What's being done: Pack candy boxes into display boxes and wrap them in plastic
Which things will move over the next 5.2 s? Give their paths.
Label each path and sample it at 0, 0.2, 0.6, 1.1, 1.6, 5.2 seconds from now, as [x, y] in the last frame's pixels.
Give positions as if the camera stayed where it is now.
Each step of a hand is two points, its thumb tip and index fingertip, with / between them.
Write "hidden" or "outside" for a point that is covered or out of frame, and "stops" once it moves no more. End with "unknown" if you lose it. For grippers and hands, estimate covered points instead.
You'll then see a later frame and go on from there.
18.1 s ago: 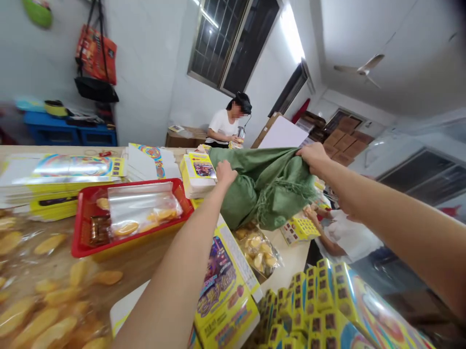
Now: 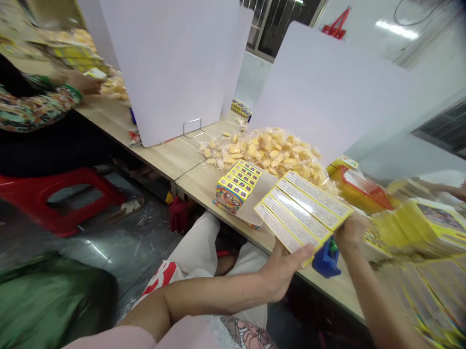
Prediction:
bunch of yellow candy boxes: [302, 213] [282, 207] [277, 210] [268, 199] [264, 199] hidden
left hand: [314, 251]/[300, 225] [292, 232]/[283, 217] [257, 205]/[276, 209] [257, 204]/[269, 215] [208, 187]/[206, 183] unknown

